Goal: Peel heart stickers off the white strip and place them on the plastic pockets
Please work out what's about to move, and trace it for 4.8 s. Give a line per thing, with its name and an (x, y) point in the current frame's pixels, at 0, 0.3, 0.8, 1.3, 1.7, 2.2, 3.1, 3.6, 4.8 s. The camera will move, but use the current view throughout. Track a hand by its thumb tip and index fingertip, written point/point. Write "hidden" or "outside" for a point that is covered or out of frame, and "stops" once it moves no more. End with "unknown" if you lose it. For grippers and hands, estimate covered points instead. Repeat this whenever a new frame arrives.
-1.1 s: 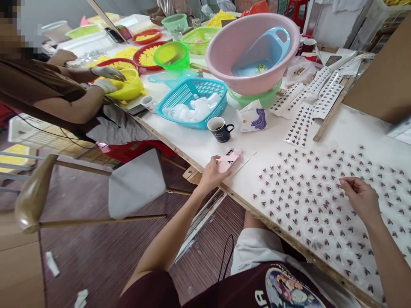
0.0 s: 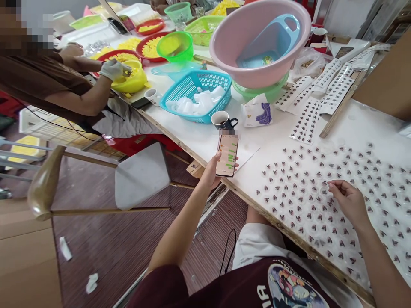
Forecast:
white strip of heart stickers: (306, 120) (306, 120) (306, 120) (306, 120) (306, 120) (306, 120) (306, 120) (307, 116) (260, 211)
left hand: (221, 152)/(232, 151) (231, 167)/(234, 155) (225, 164)/(233, 153) (225, 157)/(233, 154) (226, 154)/(230, 153) (234, 163)/(228, 153) (248, 172)/(243, 157) (261, 180)/(259, 165) (270, 186)/(267, 192)
right hand: (330, 185)/(328, 185) (324, 185)/(323, 185) (319, 185)/(318, 186) (322, 185)/(321, 186) (321, 185)/(320, 187) (317, 167)/(316, 169) (295, 137)/(293, 135) (300, 131)/(295, 130) (277, 188)/(276, 187)

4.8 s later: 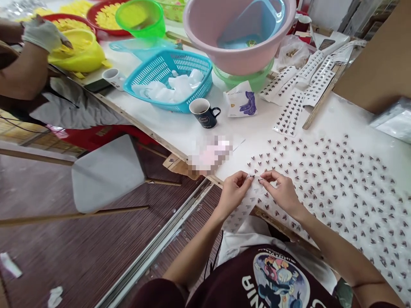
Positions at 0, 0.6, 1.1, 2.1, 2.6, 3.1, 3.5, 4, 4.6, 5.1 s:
white strip of heart stickers: (243, 204) (250, 195) (253, 195) (254, 193) (252, 192) (245, 193) (248, 213) (242, 215) (250, 195) (258, 187)
small heart sticker: (254, 177) (258, 175) (311, 138) (309, 130) (302, 134) hidden hidden hidden hidden hidden
small heart sticker: hidden hidden hidden hidden hidden hidden hidden hidden (251, 176) (308, 138)
right hand: (261, 180)/(260, 179) (260, 174)/(265, 163) (312, 137)/(321, 129) (310, 130)/(311, 131) (304, 135)/(305, 134) (268, 165)/(267, 169) (250, 186)/(250, 182) (253, 180)/(255, 181) (254, 174)/(256, 163) (309, 138)/(322, 130)

